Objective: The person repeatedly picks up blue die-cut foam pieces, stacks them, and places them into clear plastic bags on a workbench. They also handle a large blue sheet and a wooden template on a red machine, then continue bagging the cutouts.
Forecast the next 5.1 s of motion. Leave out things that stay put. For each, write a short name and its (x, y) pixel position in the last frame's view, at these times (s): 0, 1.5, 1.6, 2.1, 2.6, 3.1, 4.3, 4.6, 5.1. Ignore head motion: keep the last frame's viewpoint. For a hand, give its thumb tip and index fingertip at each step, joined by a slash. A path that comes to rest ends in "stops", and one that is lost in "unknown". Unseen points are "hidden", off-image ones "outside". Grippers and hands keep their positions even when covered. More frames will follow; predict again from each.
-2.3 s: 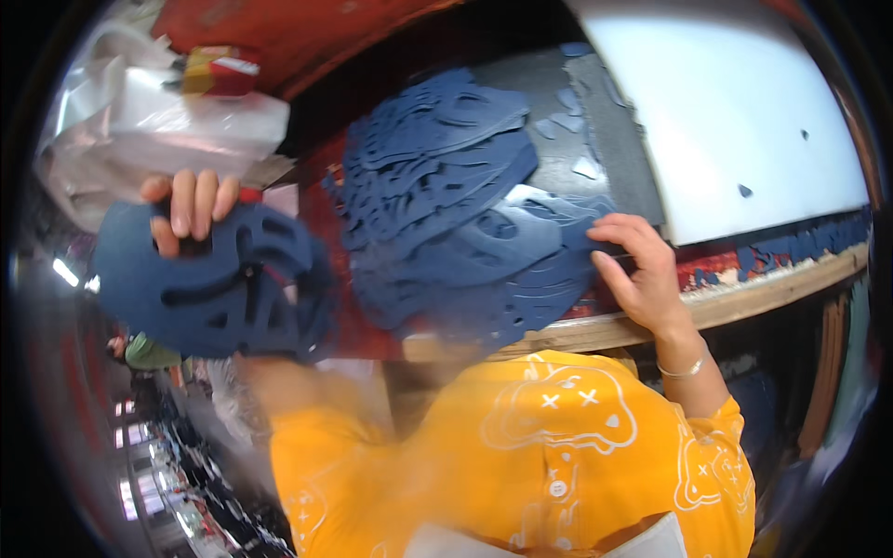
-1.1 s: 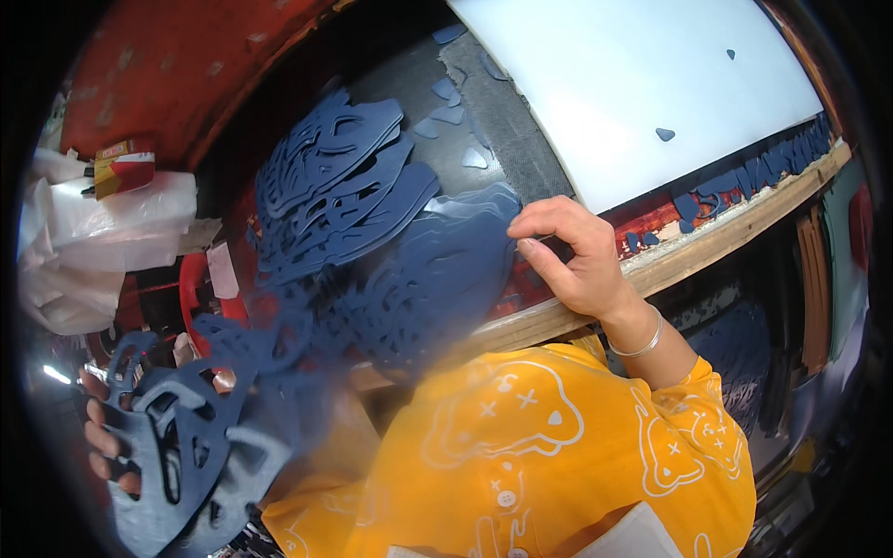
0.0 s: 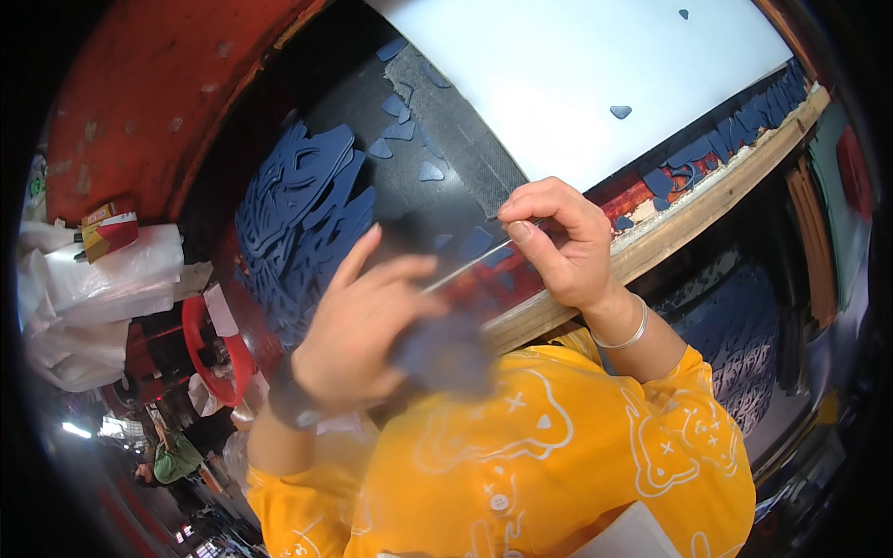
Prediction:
stack of blue die-cut foam pieces: (440, 354) (232, 430) (279, 407) (264, 415) (265, 386) stops
left hand: (419, 355)/(428, 316) (279, 450)/(210, 459) (306, 413)/(249, 398) (299, 425)/(245, 422) (298, 415)/(248, 405) (303, 416)/(253, 417) (301, 406)/(258, 398) (306, 411)/(254, 401) (301, 407)/(248, 398)
right hand: (511, 226)/(506, 215) (228, 398)/(197, 396) (295, 399)/(251, 389) (272, 393)/(213, 401) (281, 378)/(232, 342) (290, 372)/(216, 334) (279, 372)/(220, 343) (275, 389)/(229, 335) (289, 382)/(228, 340)

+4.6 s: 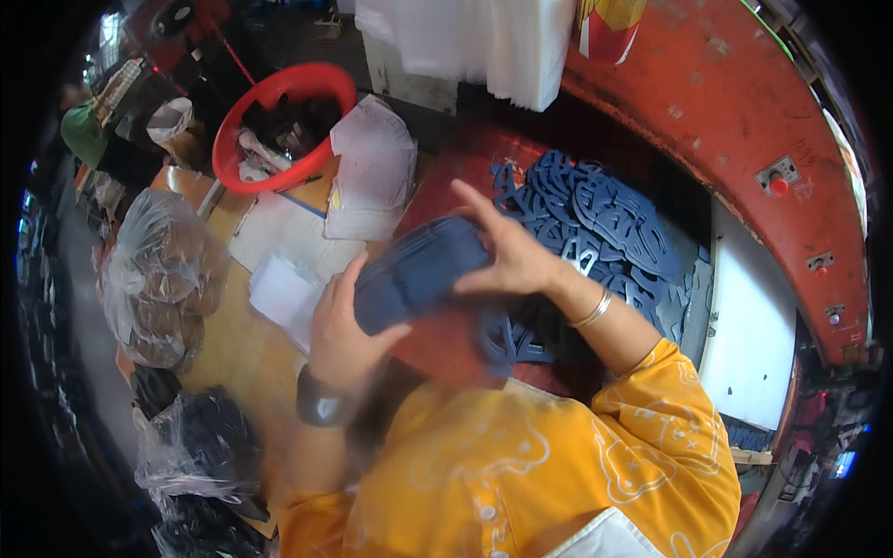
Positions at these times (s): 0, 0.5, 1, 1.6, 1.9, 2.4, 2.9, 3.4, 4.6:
stack of blue die-cut foam pieces: (420, 272) (422, 269) (420, 268) (413, 272) (410, 269) (411, 267) (399, 278) (415, 276) (406, 277)
left hand: (405, 334)/(362, 254) (399, 323)/(365, 245) (401, 323)/(364, 248) (403, 321)/(362, 246) (406, 323)/(364, 248) (417, 321)/(357, 244) (415, 335)/(353, 255) (403, 334)/(384, 263) (385, 330)/(345, 285)
right hand: (460, 301)/(453, 188) (464, 308)/(452, 191) (467, 291)/(465, 236) (460, 299)/(456, 249) (450, 297)/(438, 246) (465, 306)/(452, 266) (470, 317)/(432, 291) (465, 272)/(431, 194) (452, 276)/(437, 206)

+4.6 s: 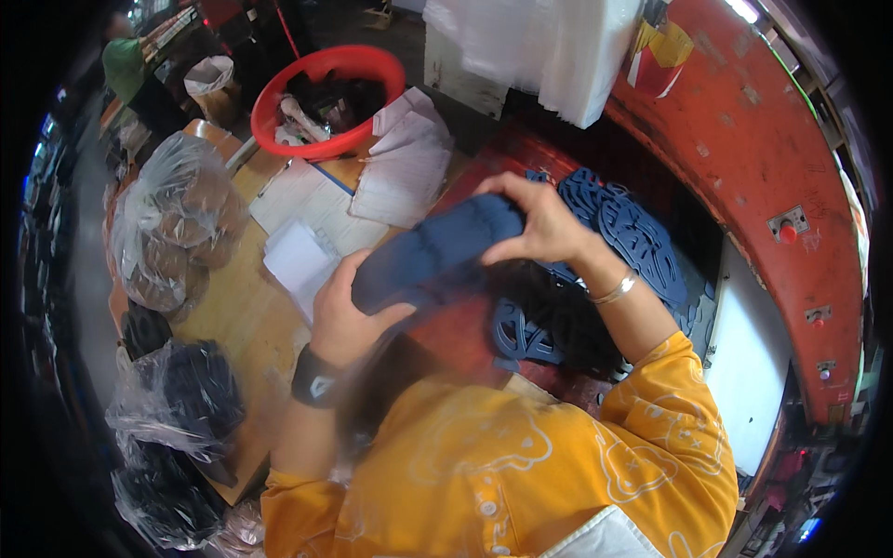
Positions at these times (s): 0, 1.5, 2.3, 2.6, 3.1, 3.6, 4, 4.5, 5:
clear plastic bag: hidden outside (410, 4) (182, 322) (201, 449) (175, 447) (166, 423) (172, 413) (195, 402)
left hand: (406, 304)/(374, 253) (472, 15)/(454, 14) (493, 179)/(465, 188) (197, 405)/(162, 373) (183, 471)/(181, 459) (161, 477)/(157, 441) (157, 457)/(156, 448) (138, 428)/(131, 423) (197, 434)/(185, 434)
right hand: (482, 262)/(479, 194) (657, 337)/(660, 319) (544, 74)/(504, 36) (225, 364)/(181, 330) (208, 442)/(175, 410) (156, 443)/(149, 446) (164, 375)/(165, 363) (188, 398)/(195, 388) (191, 371)/(207, 367)

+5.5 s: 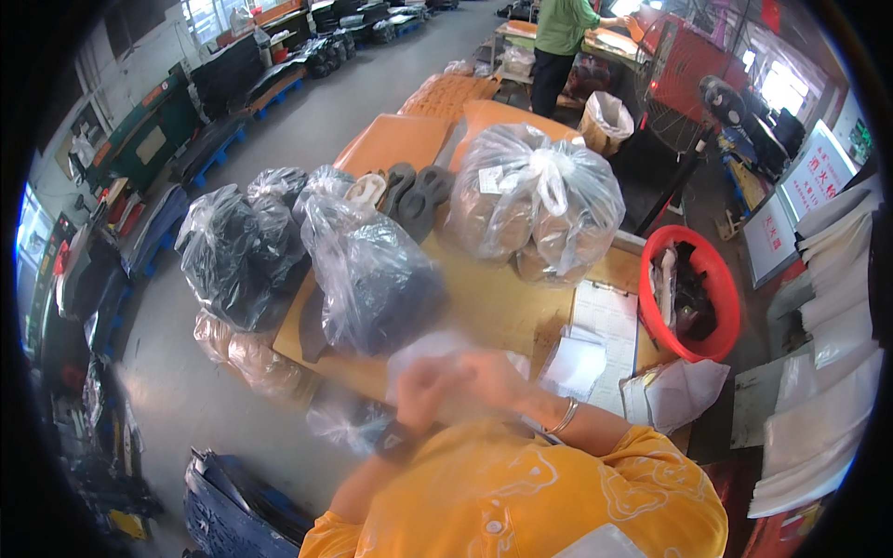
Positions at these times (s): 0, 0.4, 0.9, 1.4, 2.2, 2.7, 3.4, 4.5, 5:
clear plastic bag: (446, 365) (447, 356) (425, 321) (433, 317) (507, 257) (488, 341) (558, 288) (492, 362) (504, 362)
left hand: (447, 376)/(445, 365) (384, 354)/(381, 338) (349, 344)/(300, 308) (339, 252)/(350, 237) (424, 318)/(434, 299) (415, 316)/(414, 284) (416, 269)/(403, 234) (446, 310)/(437, 284) (489, 389)/(490, 385)
right hand: (448, 381)/(465, 375) (501, 309)/(495, 311) (550, 242)/(547, 250) (588, 239)/(583, 239) (574, 369)/(565, 343) (559, 251)/(557, 252) (718, 249)/(725, 234) (471, 408)/(472, 404) (528, 341)/(528, 337)

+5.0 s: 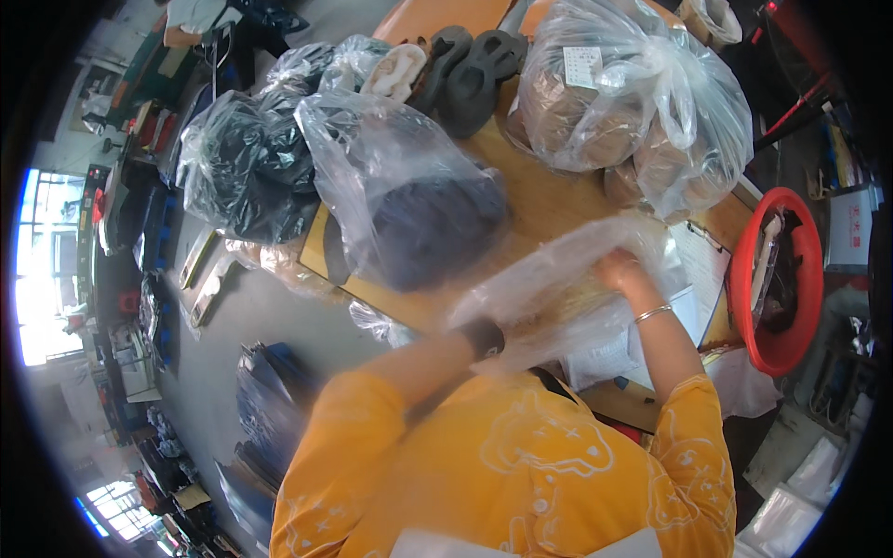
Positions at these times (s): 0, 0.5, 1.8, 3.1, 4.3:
clear plastic bag: (565, 293) (562, 297) (526, 286) (518, 300) (532, 317)
left hand: (541, 326)/(543, 318) (512, 294)/(507, 277) (498, 337)/(500, 322) (498, 324)/(494, 280) (497, 329)/(503, 311)
right hand: (597, 272)/(598, 264) (564, 341)/(562, 335) (540, 299)/(533, 290) (527, 310)/(518, 292) (647, 371)/(665, 321)

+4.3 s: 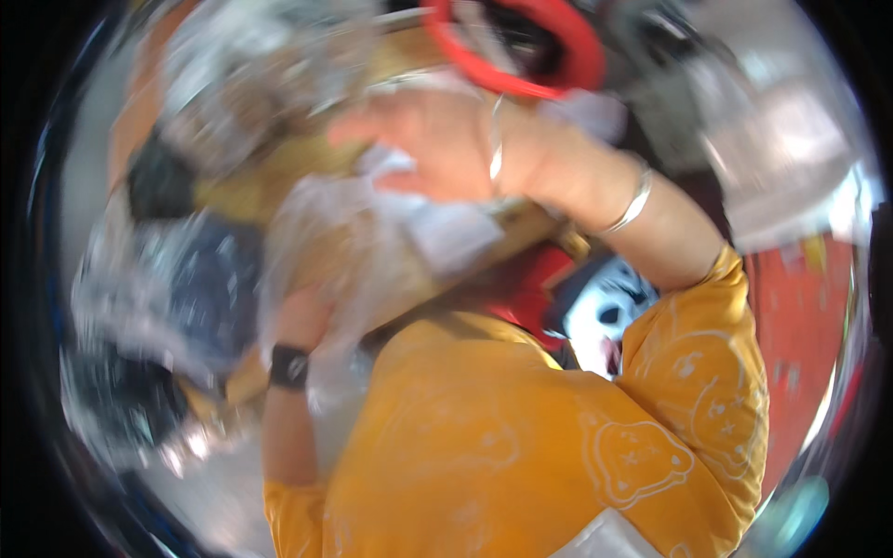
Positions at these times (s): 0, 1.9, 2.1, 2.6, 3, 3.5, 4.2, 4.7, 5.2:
stack of blue die-cut foam pieces: hidden (630, 290) (631, 292) (616, 288) (631, 294) (613, 280) (389, 309) (329, 289) (343, 297)
clear plastic bag: (332, 265) (332, 260) (332, 260) (332, 260) (332, 260) (332, 260) (327, 272) (327, 285) (342, 287)
left hand: (330, 302)/(323, 286) (589, 309)/(611, 243) (594, 315)/(621, 250) (597, 312)/(613, 260) (603, 308)/(629, 257) (597, 304)/(602, 234) (408, 319)/(390, 298) (407, 332)/(396, 303) (305, 360)/(302, 354)
right hand: (388, 185)/(344, 139) (633, 331)/(670, 264) (631, 331)/(673, 258) (627, 324)/(638, 241) (634, 318)/(654, 260) (626, 314)/(612, 238) (367, 288)/(374, 301) (320, 268)/(322, 287) (337, 280)/(339, 296)

